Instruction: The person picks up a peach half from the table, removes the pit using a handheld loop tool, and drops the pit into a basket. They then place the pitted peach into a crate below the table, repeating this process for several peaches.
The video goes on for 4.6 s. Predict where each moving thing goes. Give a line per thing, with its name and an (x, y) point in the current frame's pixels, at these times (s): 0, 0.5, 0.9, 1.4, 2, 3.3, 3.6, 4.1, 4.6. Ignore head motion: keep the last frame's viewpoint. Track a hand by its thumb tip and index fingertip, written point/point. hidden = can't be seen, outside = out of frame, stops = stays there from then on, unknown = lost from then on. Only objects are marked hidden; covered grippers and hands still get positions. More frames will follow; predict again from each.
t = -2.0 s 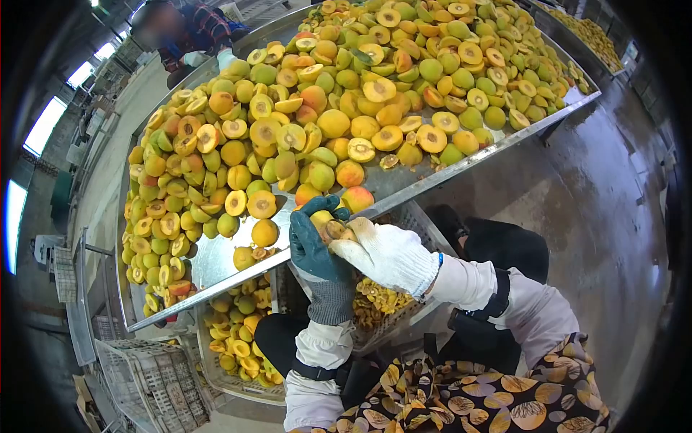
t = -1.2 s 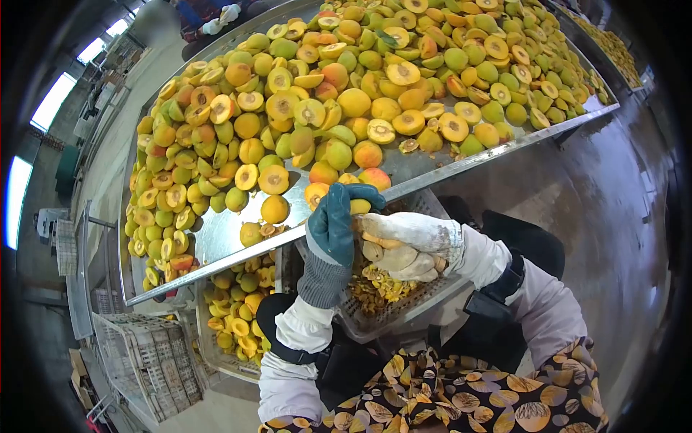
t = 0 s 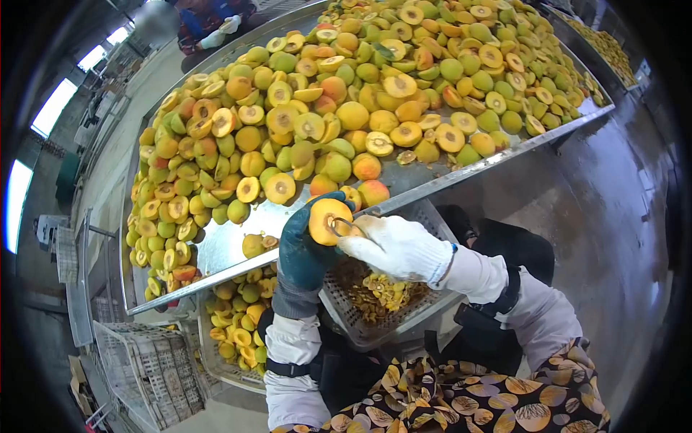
loop pitting tool with wooden handle: (349, 228) (364, 229) (375, 224) (364, 225) (365, 227) (374, 261) (361, 252) (375, 239) (374, 231)
orange-yellow peach half: (329, 221) (351, 224) (342, 221) (356, 216) (357, 217) (254, 314) (254, 314) hidden hidden
yellow peach half with dark pit: (254, 246) (254, 246) (254, 246) (254, 246) (254, 246) (237, 230) (250, 220) (261, 210) (349, 232)
left hand: (338, 225)/(336, 202) (349, 216)/(353, 203) (319, 210)/(335, 197) (354, 207)/(343, 204) (336, 211)/(359, 199) (247, 233)/(236, 225) (247, 215)/(242, 208) (269, 208)/(266, 196) (336, 218)/(350, 207)
right hand: (345, 248)/(359, 244) (356, 243)/(379, 238) (363, 243)/(374, 234) (365, 252)/(367, 250) (365, 235)/(377, 267) (371, 276)/(391, 260) (356, 268)/(371, 268) (368, 243)/(375, 275) (369, 242)/(377, 251)

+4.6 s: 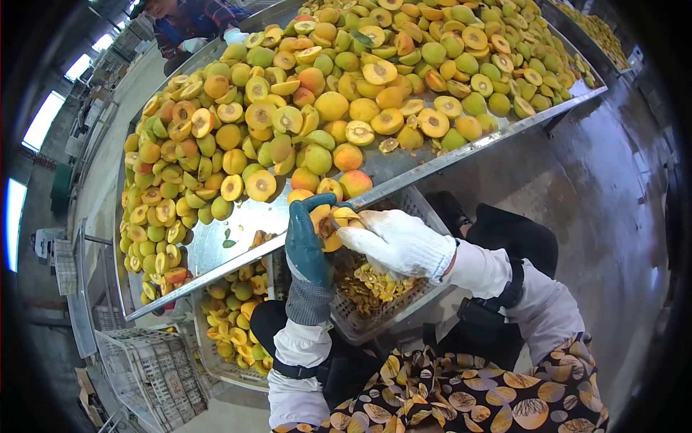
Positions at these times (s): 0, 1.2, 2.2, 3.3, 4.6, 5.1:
loop pitting tool with wooden handle: (351, 224) (365, 218) (348, 234) (363, 270) (336, 227) (344, 224)
yellow peach half with dark pit: (325, 226) (320, 225) (342, 226) hidden hidden hidden
large yellow peach half: (261, 185) (261, 185) (261, 185) (261, 185) (320, 222) (326, 217)
left hand: (311, 213)/(327, 200) (316, 214)/(319, 201) (309, 210)/(346, 207) (254, 195)/(232, 184) (303, 217)/(313, 201) (300, 219)/(317, 199)
right hand: (345, 236)/(357, 244) (355, 238)/(368, 225) (344, 239)/(359, 270) (364, 281)/(381, 269) (336, 253)/(336, 242) (345, 252)/(336, 237)

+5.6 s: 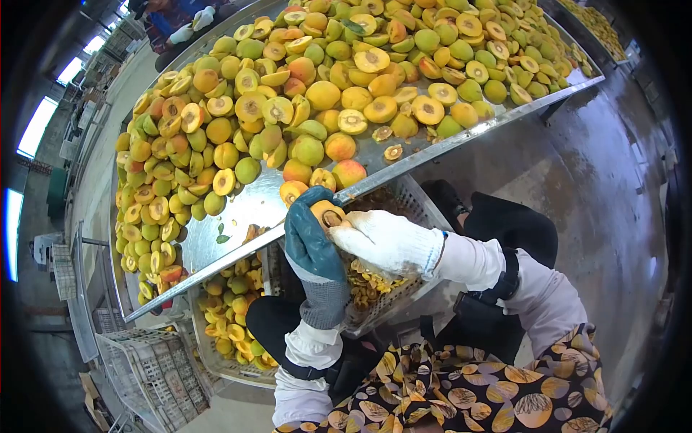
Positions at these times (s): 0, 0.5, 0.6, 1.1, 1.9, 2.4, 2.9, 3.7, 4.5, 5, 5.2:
loop pitting tool with wooden handle: (339, 222) (347, 212) (355, 202) (340, 219) (335, 212) (340, 216) (351, 212) (375, 242) (367, 234) (350, 246) (340, 224)
large yellow peach half: (327, 216) (327, 213) (313, 212) (312, 213) (323, 206) (320, 208) (330, 204) (352, 202) hidden hidden hidden
yellow peach half: (224, 182) (224, 182) (224, 182) (224, 182) (224, 182) (224, 182) (224, 182) (224, 182) (224, 182) (230, 183) (243, 196)
left hand: (304, 214)/(319, 196) (318, 206)/(312, 183) (305, 205)/(306, 182) (317, 209)/(305, 188) (288, 206)/(317, 182) (277, 210)/(307, 180) (328, 213)/(308, 195) (324, 188)/(355, 181) (188, 270)/(193, 275) (239, 184)/(218, 182) (247, 187)/(234, 186)
right hand: (337, 245)/(343, 241) (336, 232)/(356, 212) (334, 225)/(356, 200) (342, 236)/(342, 225) (341, 233)/(345, 243) (346, 244)/(330, 227) (351, 227)/(355, 242) (358, 214)/(371, 258) (356, 250)/(376, 233) (342, 265)/(362, 245) (328, 239)/(341, 255)

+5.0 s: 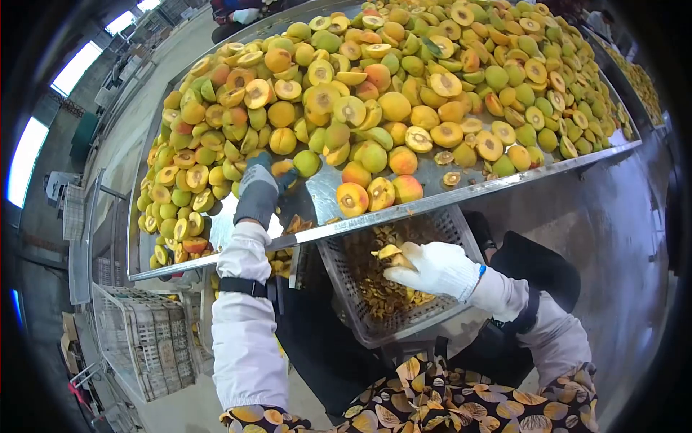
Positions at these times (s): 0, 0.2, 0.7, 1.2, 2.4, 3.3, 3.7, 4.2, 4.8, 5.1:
loop pitting tool with wooden handle: (400, 260) (403, 238) (415, 235) (424, 248) (410, 241) (405, 222) (404, 224) (423, 266) (405, 272) (411, 256)
yellow peach half: (282, 169) (296, 186) (391, 228) (411, 220) hidden hidden hidden hidden hidden hidden
orange-red peach half: (351, 199) (351, 199) (351, 199) (351, 199) (360, 193) (404, 213) (409, 218) (421, 232) hidden hidden
left hand: (292, 173)/(270, 165) (304, 178)/(288, 174) (370, 206)/(388, 197) (391, 207)/(407, 201) (363, 196)/(337, 171) (368, 197)/(390, 184) (376, 209)/(387, 187) (390, 209)/(417, 213) (289, 189)/(271, 178) (317, 169)/(307, 153)
right hand: (390, 277)/(410, 261) (393, 250)/(394, 267) (413, 246)/(408, 260) (418, 235)/(416, 275) (403, 258)/(412, 255) (400, 244)/(415, 233) (403, 239)/(404, 262) (412, 238)/(413, 284) (404, 287)/(422, 276) (405, 272)/(424, 261)

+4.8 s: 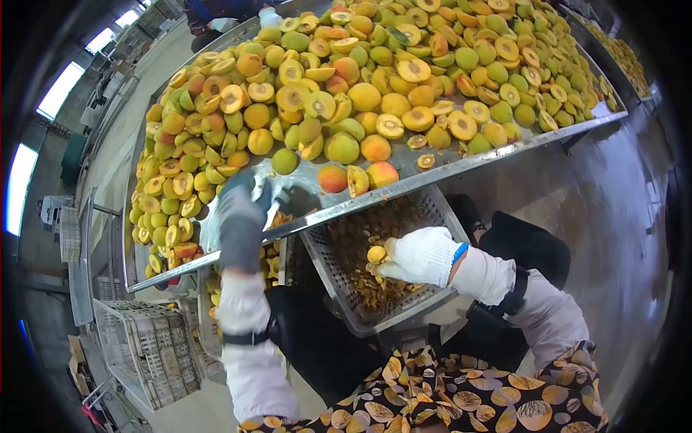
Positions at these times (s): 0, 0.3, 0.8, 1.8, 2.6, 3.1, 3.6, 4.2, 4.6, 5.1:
loop pitting tool with wooden handle: (385, 257) (389, 240) (363, 217) (374, 222) (401, 257) (397, 259) (371, 249) (396, 243) (393, 231) (377, 223)
green peach half: (284, 161) (285, 160) (344, 217) (363, 212) (378, 216) (384, 222) (366, 234) hidden hidden hidden
red-blushed peach half: (332, 179) (332, 179) (332, 179) (332, 179) (332, 179) (332, 179) (332, 179) (336, 176) (337, 205) (361, 212)
left hand: (266, 186)/(249, 177) (293, 165)/(283, 150) (322, 198)/(335, 191) (331, 206)/(354, 191) (361, 209)/(376, 195) (366, 204)/(391, 210) (347, 207)/(371, 223) (341, 185)/(337, 163) (327, 201)/(330, 178) (340, 208)/(355, 198)
right hand: (384, 271)/(403, 259) (383, 256)/(403, 244) (367, 224)/(371, 256) (370, 248)/(372, 238) (384, 237)/(388, 270) (384, 235)/(395, 272) (369, 267)/(380, 252) (392, 257)/(410, 244) (383, 216)/(378, 252) (372, 233)/(378, 241)

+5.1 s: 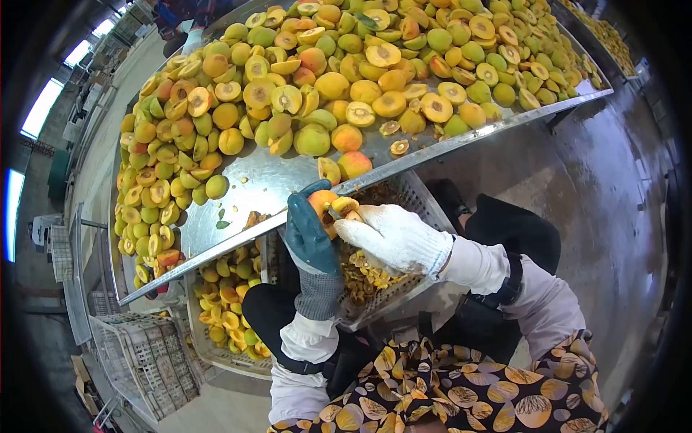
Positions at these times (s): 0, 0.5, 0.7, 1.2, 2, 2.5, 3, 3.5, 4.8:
loop pitting tool with wooden handle: (346, 216) (362, 242) (349, 234) (371, 236) (360, 214) (403, 236) (405, 186) (371, 222) (362, 216)
red-blushed peach half: (323, 208) (336, 208) (336, 213) hidden hidden hidden hidden hidden hidden
small yellow peach half: (329, 170) (329, 170) (329, 170) (329, 170) (366, 159) (400, 127) (368, 210) (345, 232) (331, 215)
left hand: (304, 204)/(323, 192) (305, 204)/(337, 186) (303, 200)/(341, 192) (242, 227)/(233, 222) (357, 179)/(343, 152) (410, 142)/(384, 124) (387, 213)/(371, 187) (333, 212)/(339, 204) (305, 198)/(323, 184)
right hand: (340, 228)/(350, 235) (349, 221)/(363, 260) (342, 240)/(362, 267) (369, 252)/(389, 237) (354, 239)/(373, 224) (406, 250)/(416, 235) (387, 199)/(387, 199) (361, 242)/(353, 202) (355, 224)/(360, 231)

